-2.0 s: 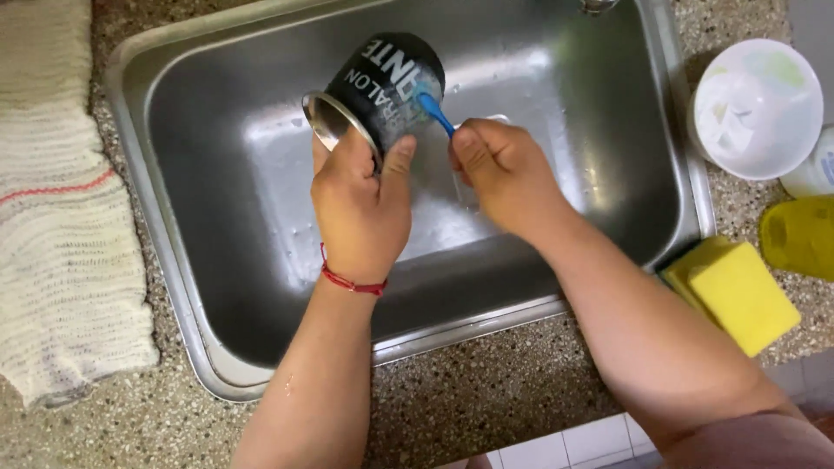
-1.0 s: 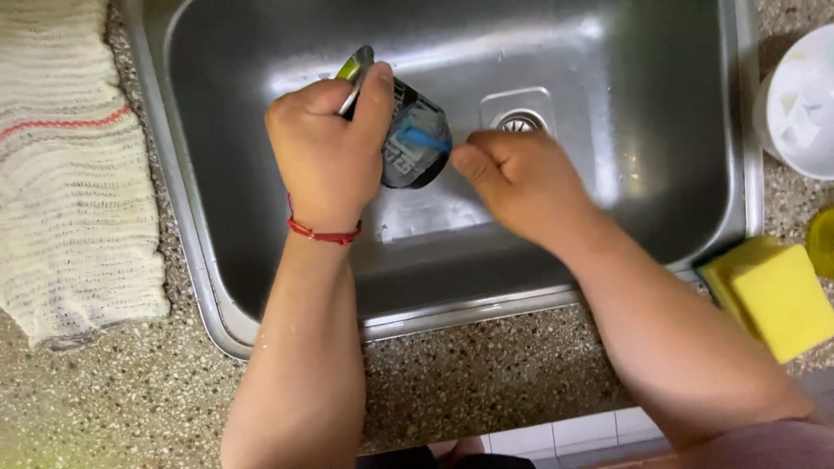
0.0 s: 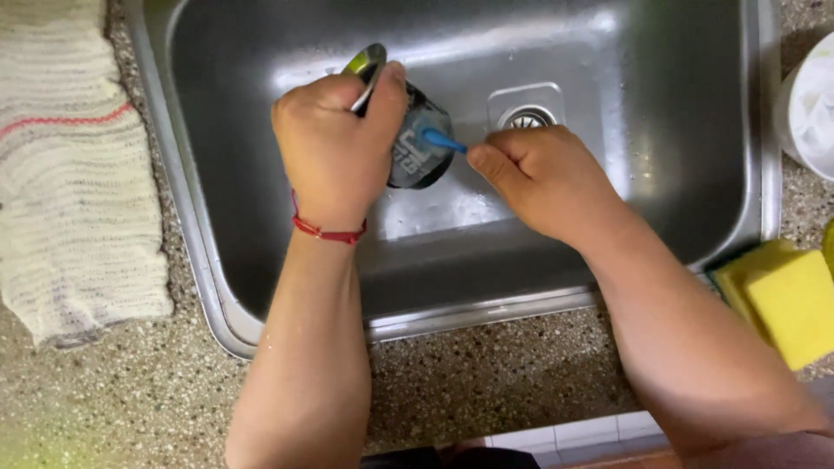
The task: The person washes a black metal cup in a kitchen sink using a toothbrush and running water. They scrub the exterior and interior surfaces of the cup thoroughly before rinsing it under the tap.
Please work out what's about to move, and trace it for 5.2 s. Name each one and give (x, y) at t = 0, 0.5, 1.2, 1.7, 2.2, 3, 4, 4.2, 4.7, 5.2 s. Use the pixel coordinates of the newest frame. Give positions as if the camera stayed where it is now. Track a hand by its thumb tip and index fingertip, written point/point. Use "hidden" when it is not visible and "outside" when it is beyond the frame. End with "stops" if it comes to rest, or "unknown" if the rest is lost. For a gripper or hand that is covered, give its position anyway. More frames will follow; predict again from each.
black metal cup with white lettering: (409, 130) (399, 122) (421, 132) (416, 151) (396, 203) (404, 201) (405, 219) (400, 219) (395, 218) (375, 220)
blue and yellow toothbrush: (456, 146) (455, 151) (456, 129) (476, 131) (461, 191) (449, 176) (438, 195) (421, 232) (451, 179) (427, 237)
left hand: (393, 67)/(339, 141) (384, 59)/(330, 133) (402, 67)/(348, 139) (379, 77)/(321, 150) (388, 101)/(332, 153) (433, 118)/(377, 161) (452, 128)/(372, 163) (444, 106)/(374, 165) (424, 113)/(350, 162) (341, 58)/(353, 143)
right hand: (472, 147)/(511, 186) (471, 150)/(499, 187) (474, 137)/(502, 182) (479, 142)/(480, 166) (476, 188)/(499, 222) (451, 199)/(452, 212) (443, 201)/(487, 226) (430, 221)/(466, 245) (444, 200)/(453, 213) (454, 208)/(461, 236)

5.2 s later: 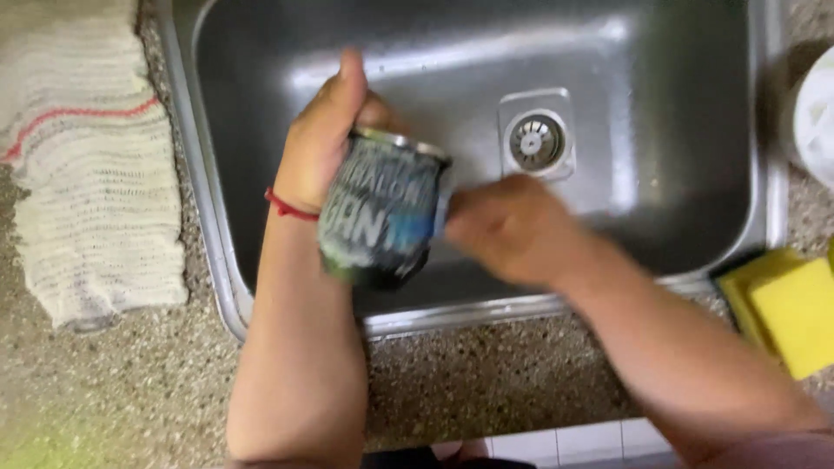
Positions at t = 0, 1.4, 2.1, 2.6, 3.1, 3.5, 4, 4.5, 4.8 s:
black metal cup with white lettering: (382, 208) (393, 201) (418, 203) (416, 204) (409, 212) (387, 192) (393, 193) (402, 186) (404, 207)
blue and yellow toothbrush: (433, 228) (450, 168) (423, 204) (452, 164) (444, 199) (453, 193) (447, 228) (459, 164) (429, 220)
left hand: (351, 48)/(361, 133) (407, 69)/(369, 144) (468, 108)/(390, 164) (473, 121)/(387, 152) (452, 114)/(366, 148) (391, 81)/(370, 113) (404, 69)/(376, 109) (435, 83)/(400, 138) (464, 116)/(381, 153)
right hand: (459, 199)/(466, 227) (462, 181)/(498, 210) (433, 200)/(473, 220) (457, 171)/(504, 196) (455, 193)/(499, 216) (460, 204)/(487, 230) (464, 204)/(483, 221) (463, 187)/(491, 215) (440, 224)/(484, 234)

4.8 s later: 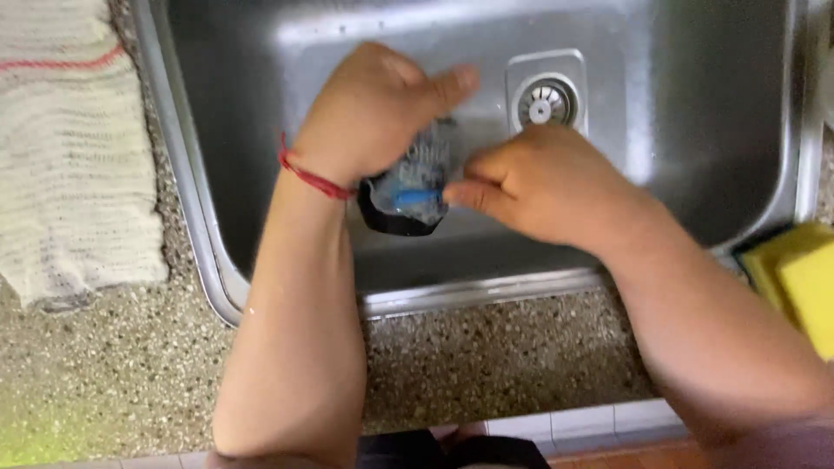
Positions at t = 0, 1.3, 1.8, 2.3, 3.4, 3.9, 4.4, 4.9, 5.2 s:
black metal cup with white lettering: (409, 179) (442, 74) (438, 71) (427, 89) (404, 87) (411, 70) (443, 47) (429, 63) (384, 74)
blue and yellow toothbrush: (434, 195) (563, 168) stops
left hand: (478, 76)/(385, 115) (438, 6)/(380, 59) (416, 21)/(414, 48) (404, 23)/(380, 64) outside outside (483, 126)/outside (413, 23)/outside outside
right hand: (446, 200)/(494, 212) outside outside unknown

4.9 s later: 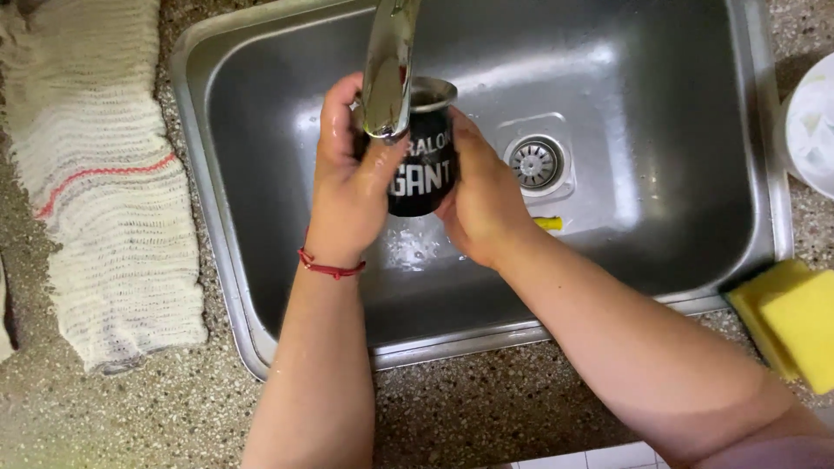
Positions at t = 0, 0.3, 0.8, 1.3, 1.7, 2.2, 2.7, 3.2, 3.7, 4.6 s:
black metal cup with white lettering: (417, 150) (382, 158) (380, 173) (414, 163) (397, 142) (447, 156) (414, 111) (391, 154) (393, 154) (461, 132)
left hand: (399, 129)/(378, 80) (326, 104)/(363, 76) (358, 136)/(356, 104) (400, 113)/(396, 127) (367, 103)/(340, 51) (422, 128)/(386, 66) (440, 164)/(385, 89) (438, 213)/(382, 97) (381, 158)/(366, 104) (487, 207)/(443, 111)
right hand: (445, 121)/(420, 96) (422, 162)/(415, 100) (376, 212)/(398, 117) (402, 189)/(403, 113) (435, 116)/(386, 116) (452, 122)/(407, 103) (444, 110)/(403, 89) (446, 108)/(414, 89) (422, 123)/(423, 92) (521, 84)/(469, 149)

